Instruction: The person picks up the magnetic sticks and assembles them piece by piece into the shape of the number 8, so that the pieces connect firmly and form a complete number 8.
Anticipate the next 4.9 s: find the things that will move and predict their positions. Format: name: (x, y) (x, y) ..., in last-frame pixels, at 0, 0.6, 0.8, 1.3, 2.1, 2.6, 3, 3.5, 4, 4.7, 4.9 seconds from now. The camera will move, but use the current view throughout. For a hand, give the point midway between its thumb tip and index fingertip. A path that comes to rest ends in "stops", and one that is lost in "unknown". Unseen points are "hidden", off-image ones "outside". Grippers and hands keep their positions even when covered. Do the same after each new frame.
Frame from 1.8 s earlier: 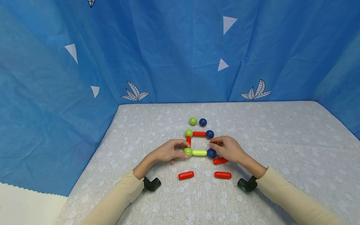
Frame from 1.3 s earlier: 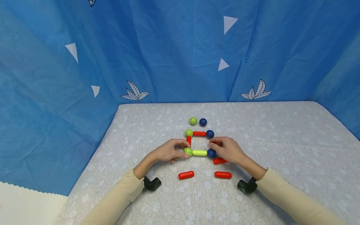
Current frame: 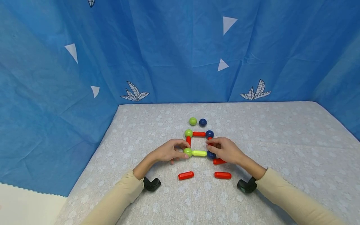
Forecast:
red magnetic stick: (186, 176) (186, 176) (186, 176) (186, 176) (183, 168) (181, 160) (182, 161) (188, 164) stops
left hand: (189, 154) (190, 154) (189, 154) (184, 162) (184, 168) (180, 159) (182, 160) (187, 165) (188, 165) (185, 160) (184, 143)
right hand: (207, 146) (209, 154) stops

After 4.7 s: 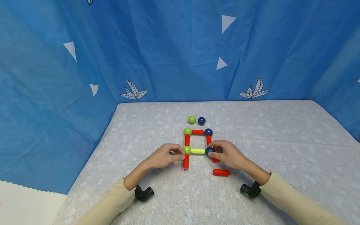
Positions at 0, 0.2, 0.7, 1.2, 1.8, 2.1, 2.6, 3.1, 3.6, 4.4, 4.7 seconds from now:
green magnetic ball: (192, 119) (192, 119) (192, 119) (192, 120) (190, 122) (185, 128) (184, 151) (184, 167) (186, 176) stops
left hand: (185, 158) (183, 141) (191, 116) (193, 119) (191, 121) (185, 127) (185, 150) (185, 168) (187, 178) stops

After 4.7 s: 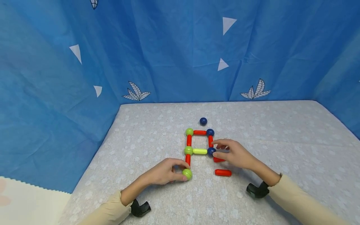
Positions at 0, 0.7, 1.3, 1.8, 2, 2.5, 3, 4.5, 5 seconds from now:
red magnetic stick: (223, 173) (223, 173) (223, 173) (222, 171) (219, 170) (207, 173) (200, 174) stops
right hand: (212, 151) (223, 173) (223, 175) (223, 174) (219, 172) (207, 176) (200, 177) (206, 128) (204, 120)

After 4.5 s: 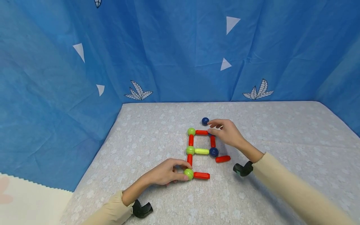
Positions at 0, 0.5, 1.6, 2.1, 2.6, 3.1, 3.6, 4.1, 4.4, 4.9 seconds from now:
blue magnetic ball: (205, 121) (205, 121) (204, 120) (208, 123) (215, 148) (219, 166) (218, 174) (216, 176) stops
right hand: (208, 128) (206, 120) (205, 119) (209, 122) (216, 146) (219, 166) (217, 174) (217, 176) (215, 177) (218, 172)

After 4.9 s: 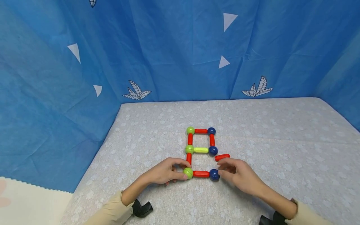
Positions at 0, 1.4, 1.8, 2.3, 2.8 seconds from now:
red magnetic stick: (222, 157) (224, 163) (220, 163) (216, 163) (214, 163)
right hand: (217, 171) (220, 164) (216, 163) (212, 164) (211, 164)

